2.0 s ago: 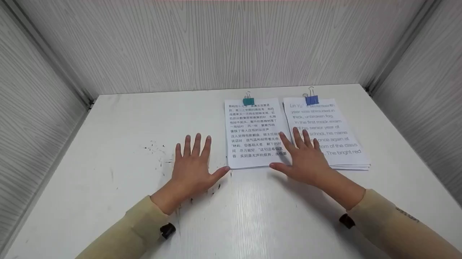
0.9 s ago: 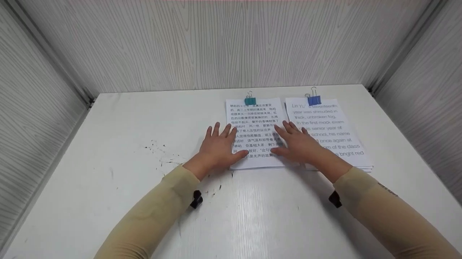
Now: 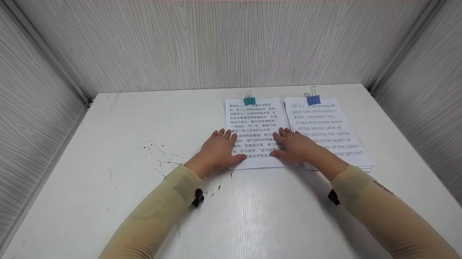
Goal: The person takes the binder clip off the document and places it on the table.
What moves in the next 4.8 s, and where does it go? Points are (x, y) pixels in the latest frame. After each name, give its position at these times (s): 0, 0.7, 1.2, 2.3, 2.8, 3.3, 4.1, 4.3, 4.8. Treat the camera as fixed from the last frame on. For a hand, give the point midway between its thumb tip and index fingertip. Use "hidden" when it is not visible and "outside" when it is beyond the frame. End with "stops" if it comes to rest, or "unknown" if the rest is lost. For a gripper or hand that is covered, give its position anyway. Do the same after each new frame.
paper stack with Chinese text: (256, 131) (253, 140) (250, 147) (249, 166) (248, 176) stops
teal binder clip: (250, 101) (246, 106) (243, 112) (241, 126) (239, 133) stops
left hand: (237, 141) (234, 149) (231, 158) (227, 180) (227, 190) (227, 193) unknown
right hand: (269, 140) (267, 148) (265, 157) (263, 178) (263, 187) (264, 181) (264, 126) (263, 128) (261, 134)

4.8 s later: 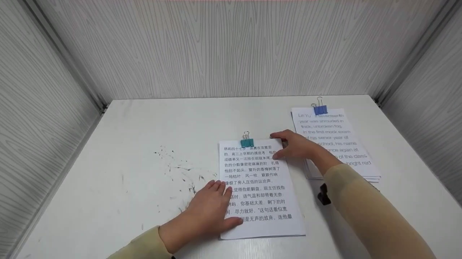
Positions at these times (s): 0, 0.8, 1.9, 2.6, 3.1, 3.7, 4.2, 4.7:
paper stack with Chinese text: (257, 185) (257, 185) (257, 186) (257, 185) (256, 185) (258, 186) (257, 190) (255, 196)

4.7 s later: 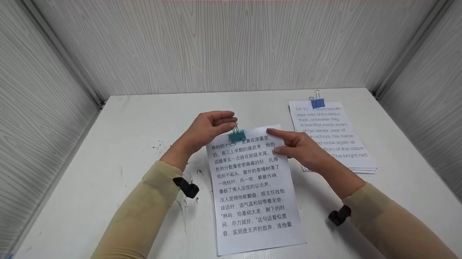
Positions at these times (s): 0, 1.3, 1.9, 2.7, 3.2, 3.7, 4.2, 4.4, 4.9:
teal binder clip: (237, 136) (237, 136) (233, 130) (214, 119) (173, 128) (146, 139) (140, 146) (139, 148) (138, 151)
left hand: (232, 117) (234, 120) (226, 112) (203, 105) (162, 114) (136, 124) (131, 131) (129, 133) (130, 135)

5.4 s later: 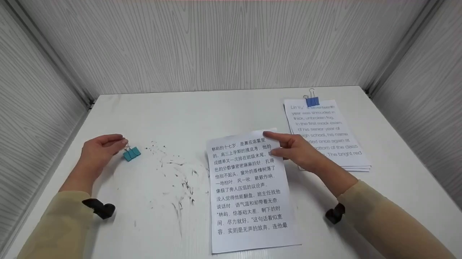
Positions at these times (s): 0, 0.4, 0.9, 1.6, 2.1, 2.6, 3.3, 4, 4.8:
paper stack with Chinese text: (249, 188) (250, 187) (251, 183) (252, 180) (251, 182) (251, 182) (239, 174) (208, 169) (194, 169)
left hand: (121, 135) (127, 127) (163, 129) (215, 161) (224, 172) (227, 184) (215, 177) (187, 172) (175, 174)
right hand: (264, 140) (264, 140) (265, 135) (265, 133) (268, 138) (270, 182) (260, 176) (229, 168) (221, 160)

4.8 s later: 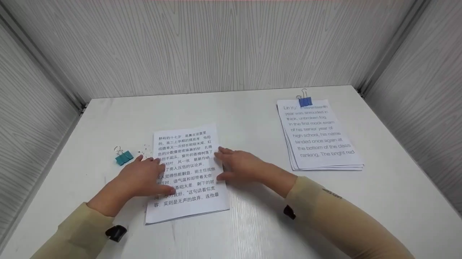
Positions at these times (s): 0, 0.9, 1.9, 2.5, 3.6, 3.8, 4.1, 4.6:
paper stack with English text: (318, 133) (318, 133) (309, 136) (292, 144) (270, 163) stops
blue binder clip: (305, 101) (305, 101) (299, 103) (284, 109) (264, 123) stops
left hand: (167, 177) (284, 157) (292, 170) (270, 181) (244, 207) (244, 206) (245, 161) (237, 122)
right hand: (214, 162) (323, 141) (319, 150) (300, 161) (281, 182) stops

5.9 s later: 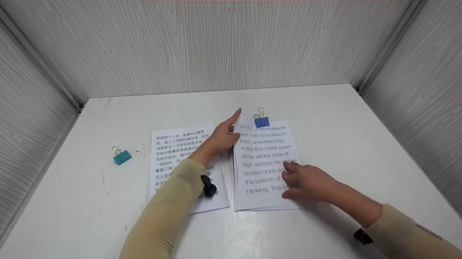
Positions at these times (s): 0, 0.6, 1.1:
right hand: (279, 181) (280, 178) (294, 112)

